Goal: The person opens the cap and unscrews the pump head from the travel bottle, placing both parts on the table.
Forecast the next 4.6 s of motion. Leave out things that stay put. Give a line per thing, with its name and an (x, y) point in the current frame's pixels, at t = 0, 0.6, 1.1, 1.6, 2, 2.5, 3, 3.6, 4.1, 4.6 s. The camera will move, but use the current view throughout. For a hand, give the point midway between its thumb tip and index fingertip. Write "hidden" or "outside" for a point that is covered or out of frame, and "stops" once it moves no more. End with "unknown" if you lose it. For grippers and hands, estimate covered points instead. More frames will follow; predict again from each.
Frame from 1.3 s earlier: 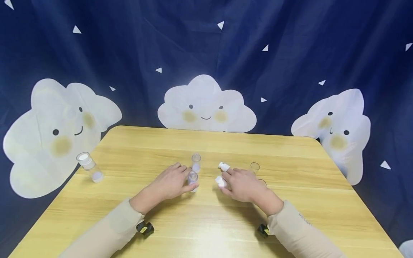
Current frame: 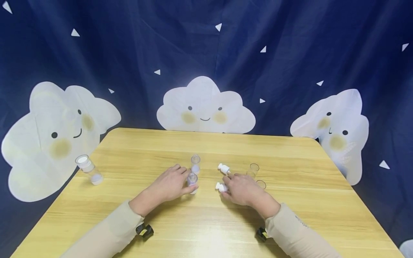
left hand: (192, 181) (192, 181) (193, 181) (191, 181) (189, 180) (178, 180) (157, 175) (130, 174) (110, 178) (90, 182)
right hand: (222, 192) (222, 192) (223, 192) (223, 191) (222, 188) (222, 188) (218, 183) (206, 174) (184, 175) (164, 190)

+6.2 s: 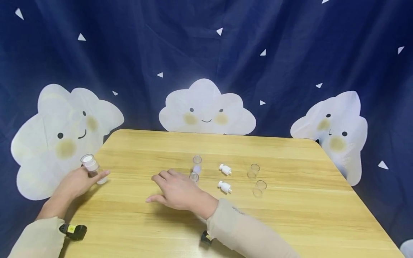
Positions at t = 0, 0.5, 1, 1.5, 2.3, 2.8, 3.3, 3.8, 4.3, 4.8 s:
clear travel bottle body: (97, 175) (99, 177) (104, 180) (109, 184) (118, 189) (124, 193) (130, 197) (133, 198) (141, 200) (150, 203)
clear plastic cap: (89, 162) (91, 164) (96, 167) (102, 171) (114, 176) (119, 179) (124, 181) (128, 182) (137, 184) (145, 187)
white pump head: (90, 163) (92, 165) (96, 168) (102, 172) (114, 177) (119, 180) (125, 182) (128, 183) (138, 185) (146, 188)
left hand: (98, 175) (99, 177) (104, 183) (112, 187) (122, 193) (126, 195) (133, 195) (138, 193) (145, 194) (151, 200)
right hand: (149, 190) (145, 188) (139, 188) (129, 190) (127, 189) (125, 190) (125, 190) (128, 192) (137, 193) (145, 194)

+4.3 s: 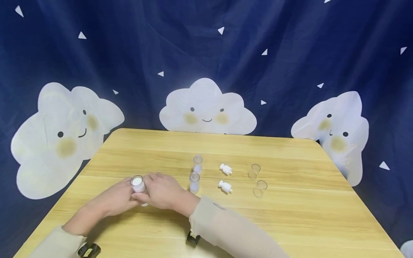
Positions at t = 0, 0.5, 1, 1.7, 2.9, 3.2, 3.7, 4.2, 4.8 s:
clear travel bottle body: (142, 200) (150, 202) (157, 204) (169, 208) (193, 207) stops
clear plastic cap: (137, 183) (146, 187) (154, 188) (167, 194) (191, 193) stops
white pump head: (138, 184) (146, 187) (154, 189) (167, 194) (191, 193) stops
left hand: (145, 193) (152, 200) (160, 203) (170, 209) (189, 206) (192, 206) stops
right hand: (138, 192) (146, 194) (153, 195) (167, 201) (190, 201) (192, 202) (188, 197) stops

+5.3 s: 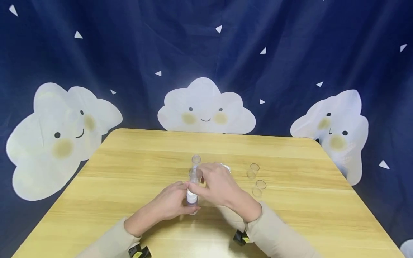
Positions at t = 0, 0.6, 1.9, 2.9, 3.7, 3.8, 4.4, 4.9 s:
clear plastic cap: (195, 176) (210, 178) (254, 189) (265, 200) (264, 206) stops
right hand: (192, 185) (207, 185) (249, 196) (264, 208) (264, 211) (263, 211) (255, 198) (227, 193)

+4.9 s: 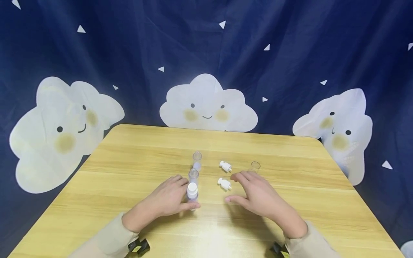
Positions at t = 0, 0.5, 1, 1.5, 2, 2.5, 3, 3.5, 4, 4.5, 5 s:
right hand: (227, 190) (206, 192) (194, 194) (188, 195) (186, 191) (186, 193) (190, 193) (189, 193) (187, 193) (189, 193) (191, 193)

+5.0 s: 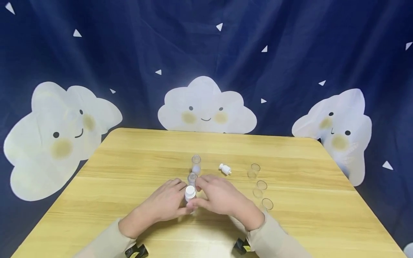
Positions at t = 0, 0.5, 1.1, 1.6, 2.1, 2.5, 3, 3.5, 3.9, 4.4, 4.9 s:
right hand: (190, 198) (186, 196) (185, 195) (191, 200) (192, 199) (187, 195) (187, 196) (189, 197) (190, 197) (185, 192) (184, 190)

